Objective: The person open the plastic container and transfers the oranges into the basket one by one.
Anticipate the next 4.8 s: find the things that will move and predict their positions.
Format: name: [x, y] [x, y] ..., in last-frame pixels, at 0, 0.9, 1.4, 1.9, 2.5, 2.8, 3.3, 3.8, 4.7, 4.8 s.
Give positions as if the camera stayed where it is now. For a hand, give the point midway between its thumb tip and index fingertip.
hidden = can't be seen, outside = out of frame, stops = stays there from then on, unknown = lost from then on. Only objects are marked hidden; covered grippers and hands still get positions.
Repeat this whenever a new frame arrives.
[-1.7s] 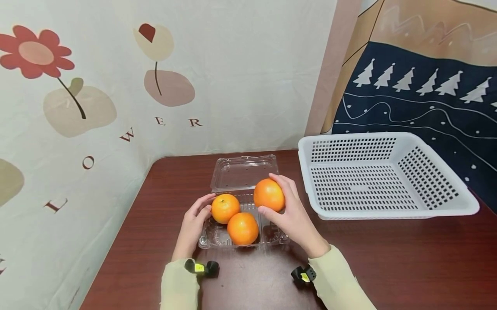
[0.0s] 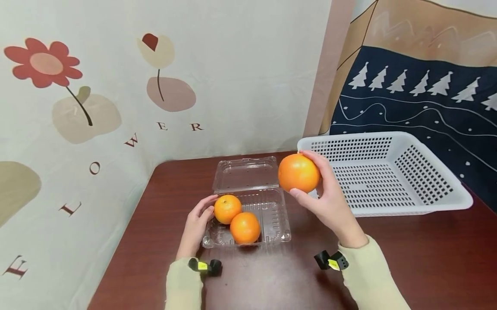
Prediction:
orange: [299, 174] [299, 150] [301, 139] [319, 138] [336, 139] [342, 141] [343, 150] [344, 157] [342, 161] [342, 161]
right hand: [290, 172] [289, 147] [291, 137] [307, 135] [324, 137] [331, 138] [333, 150] [335, 157] [334, 164] [334, 164]

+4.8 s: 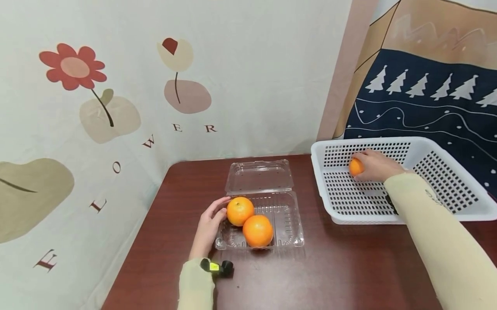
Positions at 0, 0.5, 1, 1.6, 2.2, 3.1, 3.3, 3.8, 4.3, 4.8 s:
right hand: [348, 169] [349, 172] [349, 173] [349, 169] [350, 158] [327, 160] [322, 163] [304, 176] [296, 190] [288, 196]

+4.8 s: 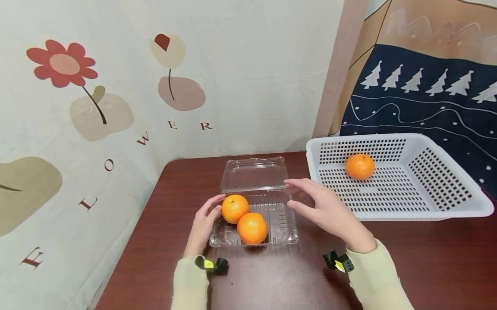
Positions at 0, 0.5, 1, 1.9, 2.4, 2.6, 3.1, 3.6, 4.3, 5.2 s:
right hand: [280, 194] [270, 203] [252, 218] [244, 226] [244, 227] [245, 226] [243, 227] [244, 228] [246, 226] [246, 222]

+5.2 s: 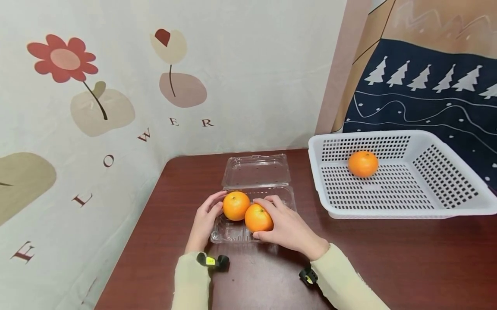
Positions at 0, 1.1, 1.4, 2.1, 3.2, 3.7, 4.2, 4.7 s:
orange: [259, 219] [260, 210] [261, 208] [278, 193] [312, 175] [315, 173] [323, 170] [335, 158]
right hand: [247, 219] [249, 209] [250, 206] [268, 190] [304, 170] [307, 170] [315, 167] [325, 156]

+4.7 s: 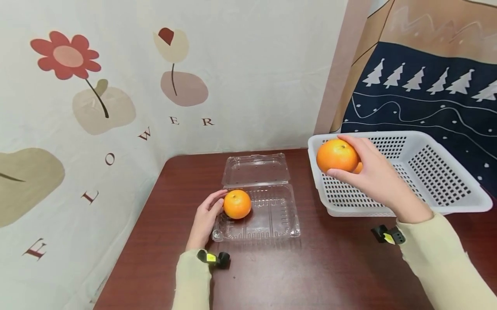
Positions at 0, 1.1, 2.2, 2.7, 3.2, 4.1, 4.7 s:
orange: [337, 158] [349, 137] [343, 138] [338, 147] [333, 156] [329, 167] [329, 168]
right hand: [327, 155] [341, 132] [335, 136] [330, 144] [324, 154] [321, 166] [321, 165]

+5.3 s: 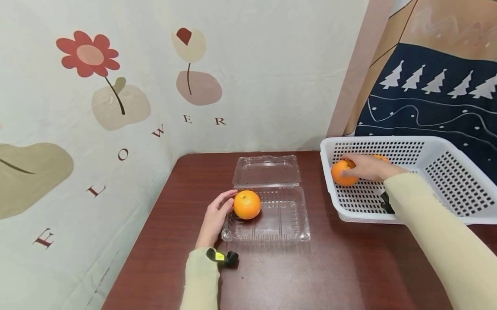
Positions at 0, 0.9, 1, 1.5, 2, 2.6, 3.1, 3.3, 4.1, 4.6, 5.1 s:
right hand: [334, 166] [336, 152] [334, 151] [317, 153] [310, 152] [298, 159] [293, 168] [291, 171] [283, 173] [266, 181] [255, 187]

